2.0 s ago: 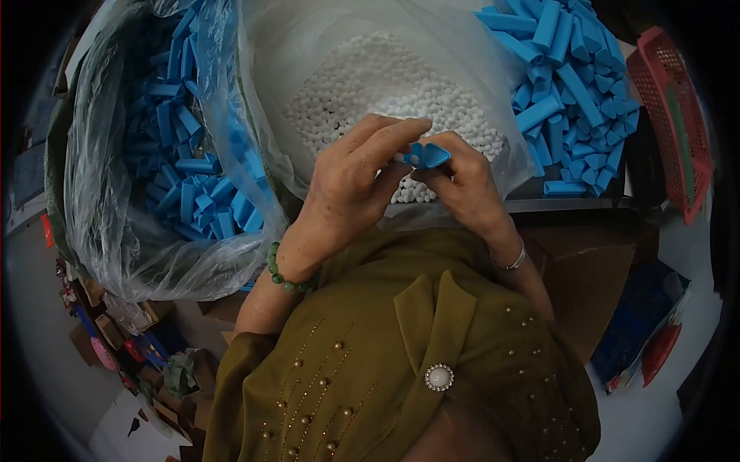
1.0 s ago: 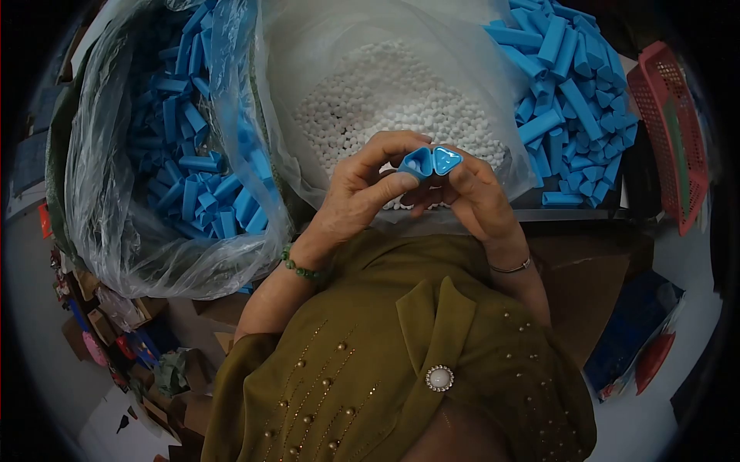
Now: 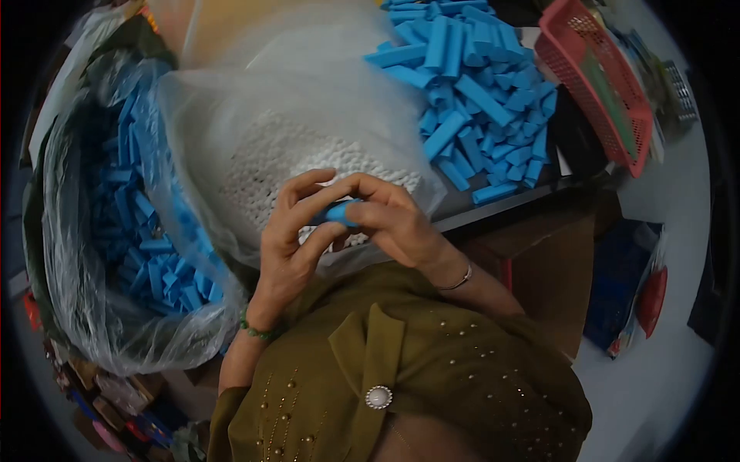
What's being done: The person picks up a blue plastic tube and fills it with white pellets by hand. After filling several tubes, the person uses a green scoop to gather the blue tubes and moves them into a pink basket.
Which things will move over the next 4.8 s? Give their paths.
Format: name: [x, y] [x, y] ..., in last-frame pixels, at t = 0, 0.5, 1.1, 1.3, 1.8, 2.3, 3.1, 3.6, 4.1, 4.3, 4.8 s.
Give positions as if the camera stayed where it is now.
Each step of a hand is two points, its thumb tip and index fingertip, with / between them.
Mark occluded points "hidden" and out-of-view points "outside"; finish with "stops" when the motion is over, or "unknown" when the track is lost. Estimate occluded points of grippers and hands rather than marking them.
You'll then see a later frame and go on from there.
blue triangular plastic tube: [338, 214] [542, 65] hidden hidden hidden hidden hidden hidden hidden hidden hidden
blue triangular plastic tube: hidden hidden hidden hidden hidden [128, 196] [372, 213] [345, 201] [341, 204] [348, 206] [329, 213]
left hand: [342, 226]/[342, 184] [339, 235]/[337, 187] [139, 174]/[134, 175] [149, 171]/[133, 176] [154, 188]/[149, 166] [126, 210]/[125, 205] [319, 247]/[314, 213] [319, 227]/[317, 202] [308, 223]/[313, 193] [310, 227]/[312, 196] [321, 234]/[329, 199]
right hand: [350, 209]/[328, 202] [549, 72]/[551, 60] [438, 165]/[428, 142] [395, 194]/[384, 173] [354, 219]/[339, 207] [350, 228]/[332, 210] [393, 218]/[391, 211] [353, 215]/[346, 194] [348, 219]/[340, 199] [343, 219]/[336, 199] [348, 208]/[322, 200]

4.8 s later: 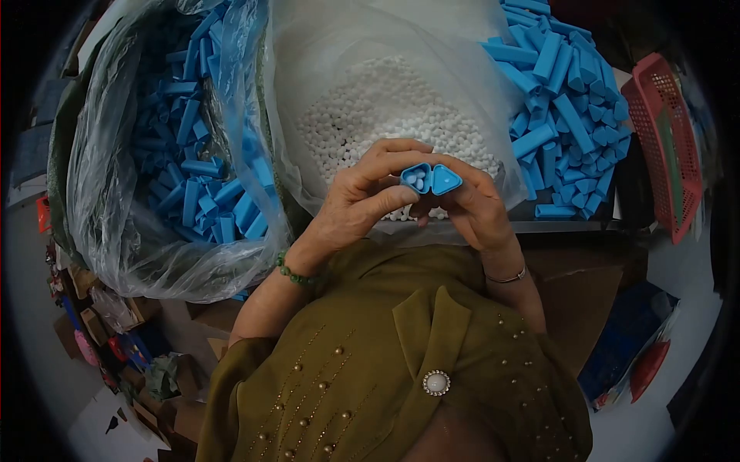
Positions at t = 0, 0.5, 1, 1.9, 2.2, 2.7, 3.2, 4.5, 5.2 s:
blue triangular plastic tube: [427, 179] [444, 177] [648, 139] hidden hidden hidden hidden hidden hidden
blue triangular plastic tube: hidden hidden hidden [196, 74] [385, 151] [479, 192] [451, 186] [434, 174] [436, 181]
left hand: [415, 197]/[432, 164] [440, 194]/[458, 162] [416, 203]/[415, 123] [207, 83]/[196, 75] [384, 186]/[365, 145] [482, 145]/[498, 120] [406, 194]/[419, 184] [408, 180]/[424, 147] [416, 187]/[451, 164]
right hand: [450, 180]/[416, 164] [446, 175]/[427, 161] [652, 142]/[651, 131] [552, 173]/[546, 147] [399, 191]/[405, 150] [464, 205]/[474, 176] [452, 203]/[452, 176] [430, 187]/[425, 160] [431, 192]/[423, 165]

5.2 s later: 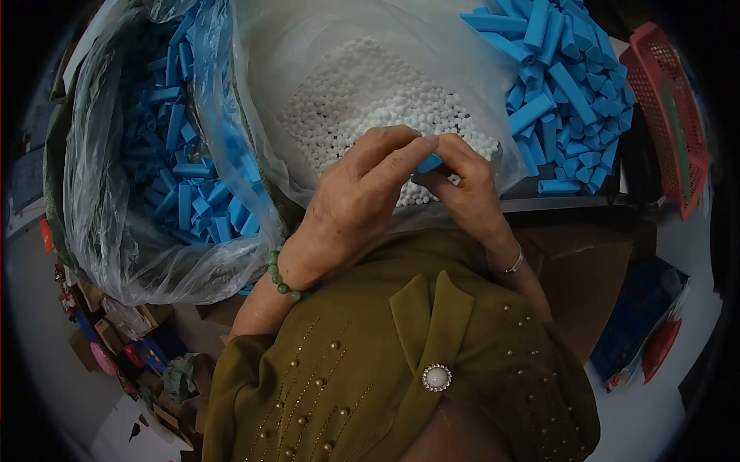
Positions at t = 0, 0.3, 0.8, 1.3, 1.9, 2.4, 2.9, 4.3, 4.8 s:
blue triangular plastic tube: [427, 163] [435, 163] [423, 160] [442, 162] [426, 166] [423, 168] [658, 114] hidden hidden
blue triangular plastic tube: hidden hidden hidden hidden hidden hidden hidden [179, 105] [414, 127]
left hand: [402, 171]/[435, 143] [378, 179]/[394, 156] [404, 172]/[408, 138] [378, 170]/[386, 158] [419, 190]/[429, 147] [427, 184]/[441, 148] [403, 160]/[406, 114] [194, 133]/[181, 107] [413, 178]/[401, 148]
right hand: [422, 174]/[411, 147] [431, 176]/[422, 146] [423, 173]/[414, 143] [435, 178]/[428, 146] [426, 181]/[415, 149] [442, 155]/[428, 151] [674, 143]/[674, 122] [442, 163]/[433, 150] [416, 158]/[424, 138]

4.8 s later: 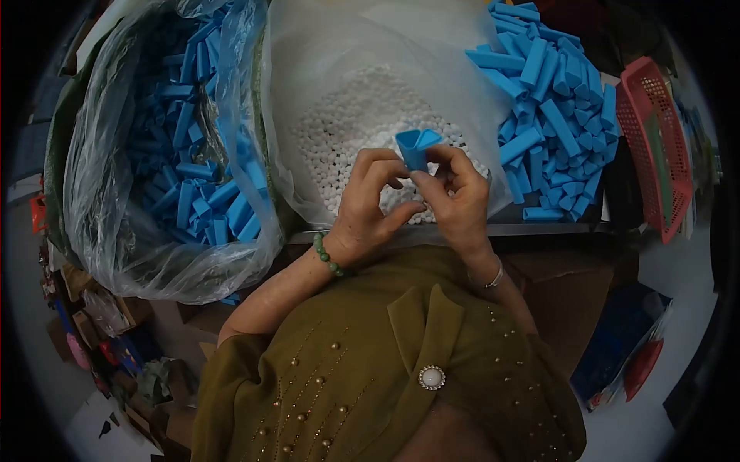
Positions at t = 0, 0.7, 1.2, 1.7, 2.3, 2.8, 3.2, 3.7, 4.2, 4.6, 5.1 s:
blue triangular plastic tube: [415, 151] [403, 189] [410, 175] [422, 180] [419, 180] [417, 185] [417, 188] [409, 180] [409, 184] [480, 184] [609, 107]
left hand: [411, 198]/[403, 170] [376, 192]/[381, 168] [392, 186]/[402, 160] [383, 178]/[385, 160] [398, 190]/[414, 161] [399, 186]/[411, 157] [389, 176]/[391, 164] [406, 207]/[417, 171] [419, 202]/[434, 170] [443, 193]/[440, 115] [370, 221]/[388, 182]
right hand: [414, 180]/[423, 163] [417, 199]/[413, 181] [412, 194]/[410, 169] [415, 194]/[411, 169] [413, 197]/[409, 170] [410, 199]/[405, 175] [411, 199]/[405, 174] [406, 201]/[403, 173] [427, 172]/[406, 162] [506, 203]/[492, 177] [608, 148]/[612, 142]

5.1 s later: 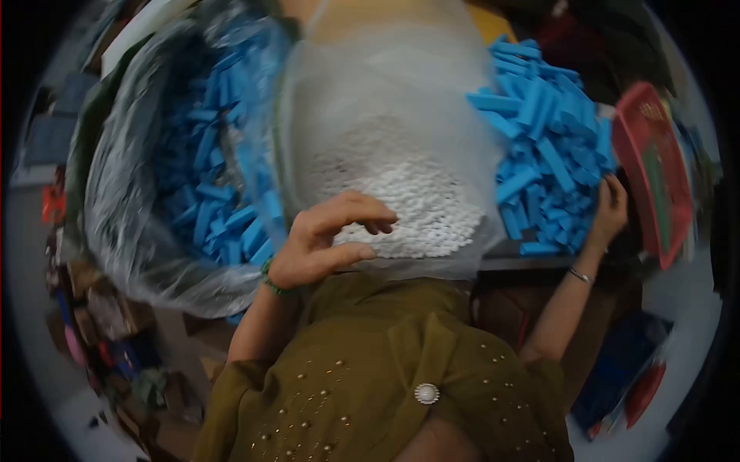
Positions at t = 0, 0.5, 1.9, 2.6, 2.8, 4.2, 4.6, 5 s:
blue triangular plastic tube: hidden [238, 109] [404, 212] [412, 216] [414, 217] [416, 229] [495, 222] [627, 152]
left hand: [372, 252]/[389, 219] [234, 115]/[226, 100] [389, 222]/[387, 202] [396, 223]/[417, 195] [396, 223]/[416, 199] [420, 241]/[432, 212] [434, 235]/[435, 177] [420, 250]/[437, 216]
right hand: [603, 181]/[607, 175] [614, 187]/[614, 180] [409, 227]/[411, 208] [408, 228]/[410, 207] [408, 232]/[410, 209] [431, 219]/[411, 211] [523, 226]/[513, 207] [621, 162]/[628, 154]

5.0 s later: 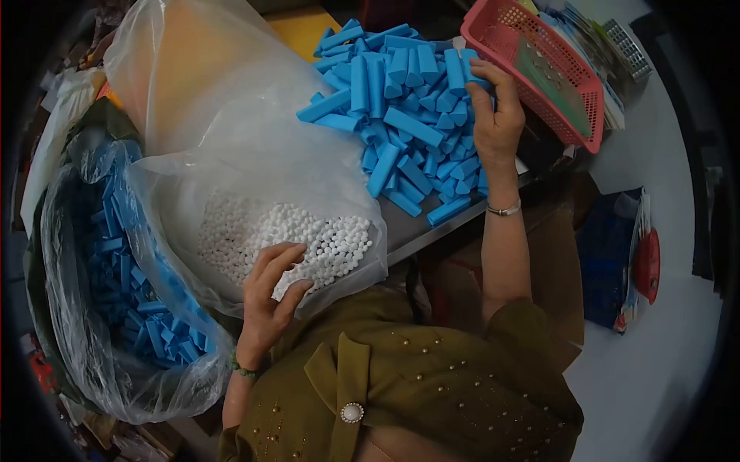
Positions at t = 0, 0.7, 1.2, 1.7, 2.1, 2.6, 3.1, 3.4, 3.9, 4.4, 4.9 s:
blue triangular plastic tube: [473, 69] [452, 73] stops
blue triangular plastic tube: hidden hidden [112, 217] [288, 236] [307, 260] [295, 249] [294, 253] [296, 254] [299, 253] [287, 261] [286, 249]
left hand: [309, 283]/[304, 248] [128, 250]/[124, 244] [120, 224]/[119, 223] [289, 277]/[263, 256] [287, 281]/[275, 250] [277, 271]/[272, 249] [273, 275]/[267, 243] [271, 271]/[257, 247] [276, 264]/[263, 242] [292, 277]/[286, 248] [285, 271]/[254, 220]
right hand: [472, 83]/[476, 70] [450, 111]/[444, 80] [334, 221]/[319, 209] [291, 256]/[289, 238] [321, 264]/[319, 256] [297, 261]/[286, 245] [300, 260]/[286, 247] [297, 263]/[282, 250] [299, 263]/[286, 250] [292, 253]/[277, 252] [309, 238]/[287, 231]

